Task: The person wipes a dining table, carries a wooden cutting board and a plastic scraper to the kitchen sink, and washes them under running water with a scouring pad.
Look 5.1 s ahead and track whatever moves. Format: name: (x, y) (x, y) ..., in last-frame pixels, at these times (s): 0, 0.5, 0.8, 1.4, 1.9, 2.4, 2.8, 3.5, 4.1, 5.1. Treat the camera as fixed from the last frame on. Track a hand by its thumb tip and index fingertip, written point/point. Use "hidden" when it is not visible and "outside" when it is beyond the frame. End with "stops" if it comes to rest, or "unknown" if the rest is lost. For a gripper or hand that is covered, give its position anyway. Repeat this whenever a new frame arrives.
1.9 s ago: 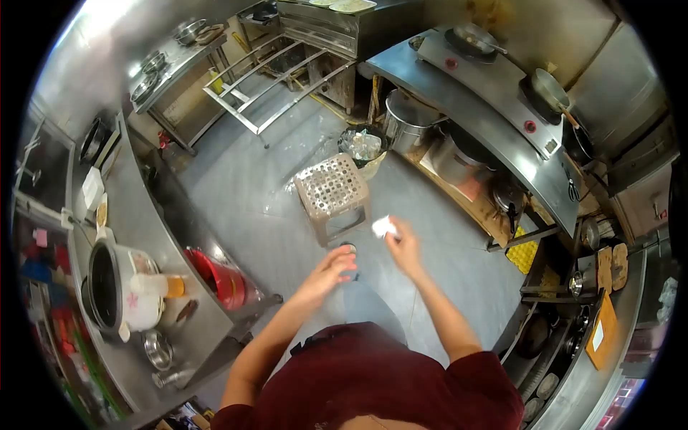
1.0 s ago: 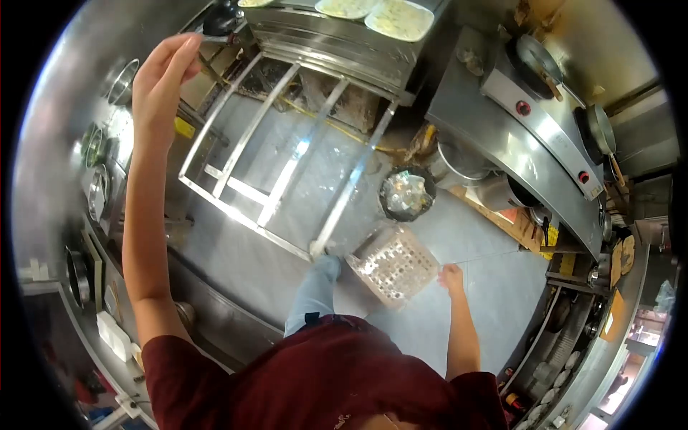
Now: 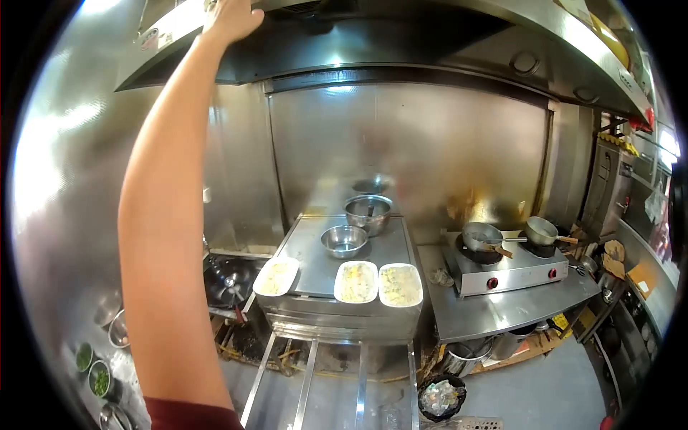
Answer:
perforated plastic stool: (473, 425) (473, 425) (473, 425) (473, 425) (498, 426) (482, 421) (476, 419) (492, 422) (494, 423) outside
clear plastic wrap: hidden hidden hidden hidden hidden (393, 390) (393, 390) (448, 382) (430, 401) (451, 393)

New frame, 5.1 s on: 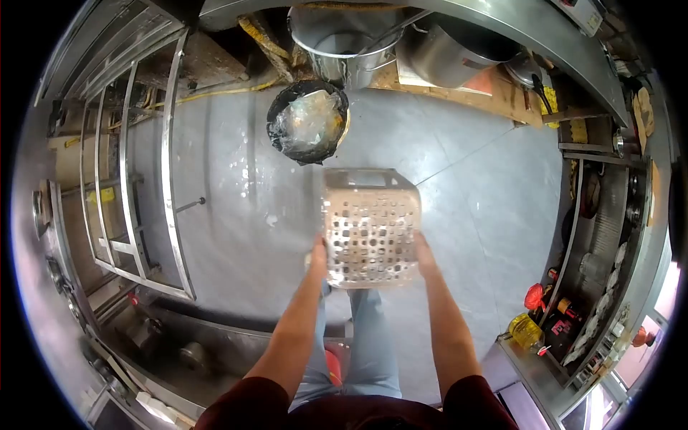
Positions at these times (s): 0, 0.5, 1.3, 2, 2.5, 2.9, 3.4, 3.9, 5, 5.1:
white plastic scraper: (651, 206) (651, 206) (651, 206) (651, 206) (651, 206) (651, 206) (652, 207) (662, 220) (660, 208) (659, 204)
perforated plastic stool: (370, 231) (325, 193) stops
left hand: (317, 235)/(330, 237) (274, 253)/(274, 256) (459, 271)/(455, 264) (646, 217)/(644, 217) (647, 194)/(645, 193) (651, 194)/(649, 189) (659, 200)/(659, 194) (657, 171)/(655, 172) (650, 171)/(648, 174) (649, 171)/(647, 174)
right hand: (416, 233)/(411, 230) (392, 256)/(389, 257) (532, 327)/(530, 325) (588, 305)/(586, 304) (650, 254)/(648, 252) (657, 223)/(655, 223) (655, 218)/(654, 217) (664, 223)/(663, 223) (664, 209)/(662, 210) (662, 207)/(660, 208)

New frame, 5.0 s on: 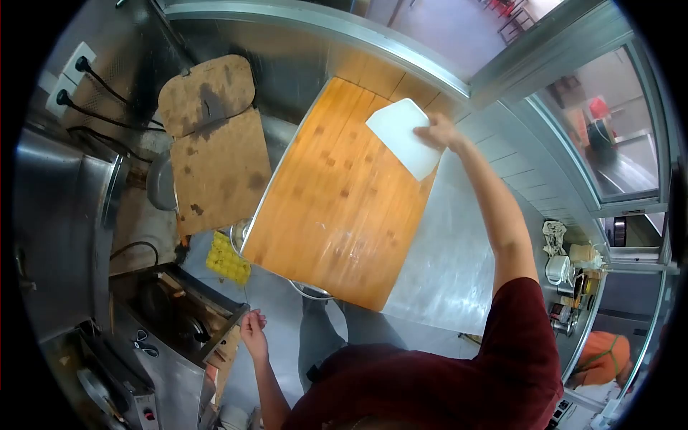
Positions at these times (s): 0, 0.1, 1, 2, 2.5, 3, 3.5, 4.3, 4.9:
white plastic scraper: (405, 138) (387, 150) (359, 114) (381, 225) (329, 232) (314, 224) (295, 232) (302, 296) (278, 346)
left hand: (252, 314)/(260, 313) (252, 316)/(260, 315) (261, 324)/(268, 322) (259, 308)/(266, 307) (233, 299)/(240, 297) (232, 301)/(239, 298) (250, 274)/(263, 268) (245, 372)/(249, 374) outside
right hand: (411, 132)/(412, 133) (398, 147)/(403, 146) (363, 118)/(365, 115) (391, 232)/(394, 229) (343, 240)/(350, 243) (326, 227)/(338, 234) (301, 227)/(310, 219) (311, 303)/(309, 287) (280, 359)/(277, 344)

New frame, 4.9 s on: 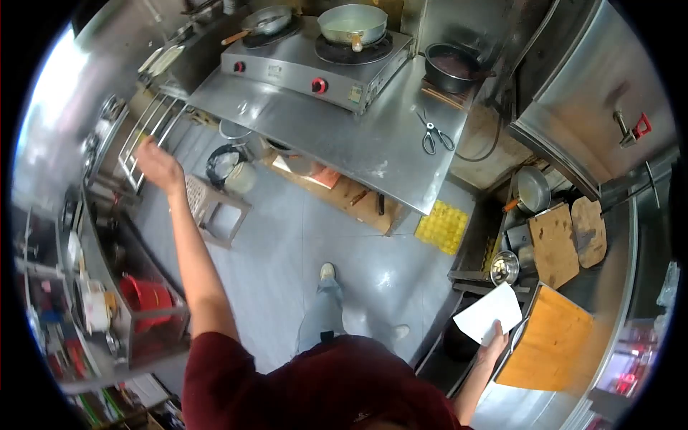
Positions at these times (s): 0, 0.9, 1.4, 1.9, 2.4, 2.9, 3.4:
white plastic scraper: (489, 314) (553, 369) (525, 370) stops
black-handled scissors: (433, 133) (433, 133) (439, 137) (438, 182) (467, 275) hidden hidden
left hand: (155, 149)/(152, 148) (440, 156)/(434, 151) (446, 159)/(439, 147) (427, 175)/(425, 179) (454, 272)/(458, 270) (394, 261)/(390, 266) (474, 302)/(468, 305)
right hand: (499, 322)/(502, 317) (540, 378)/(548, 377) (532, 324)/(539, 324) (419, 195)/(414, 194) (452, 283)/(449, 281) (504, 323)/(499, 329) (492, 340)/(494, 341)

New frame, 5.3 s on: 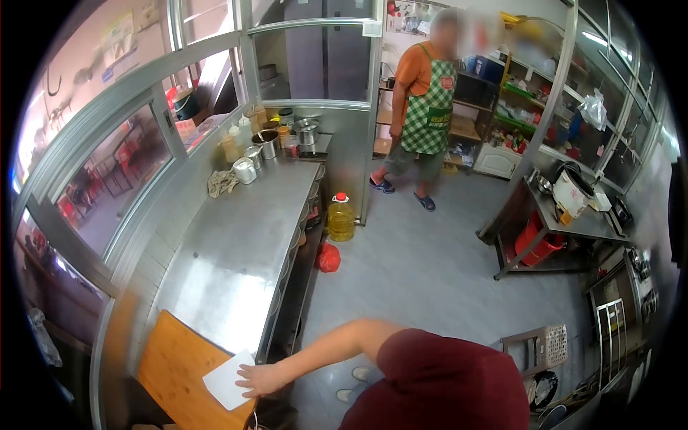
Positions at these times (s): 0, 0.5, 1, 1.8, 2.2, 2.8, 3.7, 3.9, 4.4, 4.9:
wooden cutting board: (191, 376) hidden hidden (436, 229) (436, 200) (446, 161) (517, 151) (527, 155) (554, 164) (576, 172)
white plastic scraper: hidden hidden hidden (502, 284) (477, 297) (500, 186) hidden hidden (539, 194) (570, 204)

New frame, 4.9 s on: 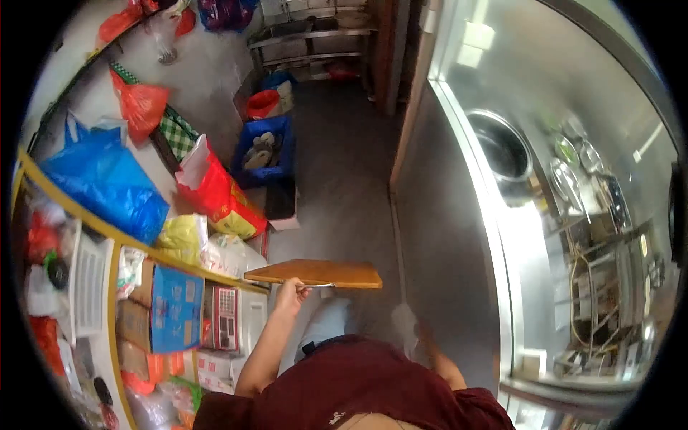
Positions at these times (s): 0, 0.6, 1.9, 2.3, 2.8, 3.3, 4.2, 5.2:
wooden cutting board: (315, 274) (305, 121) (287, 44) (291, 33) (301, 7) (308, 1) (309, 2) (308, 33)
white plastic scraper: (405, 328) (389, 191) outside (362, 3) (357, 16) (361, 12) (342, 8) (323, 23)
left hand: (299, 280)/(301, 282) (294, 120)/(295, 122) (280, 44)/(280, 45) (281, 31)/(282, 31) outside outside (298, 0)/(299, 1) (282, 28)/(284, 28)
right hand: (416, 326)/(418, 321) (397, 193)/(399, 192) outside (369, 1)/(370, 2) (364, 12)/(365, 13) (367, 8)/(368, 10) (348, 4)/(350, 5) (330, 20)/(330, 21)

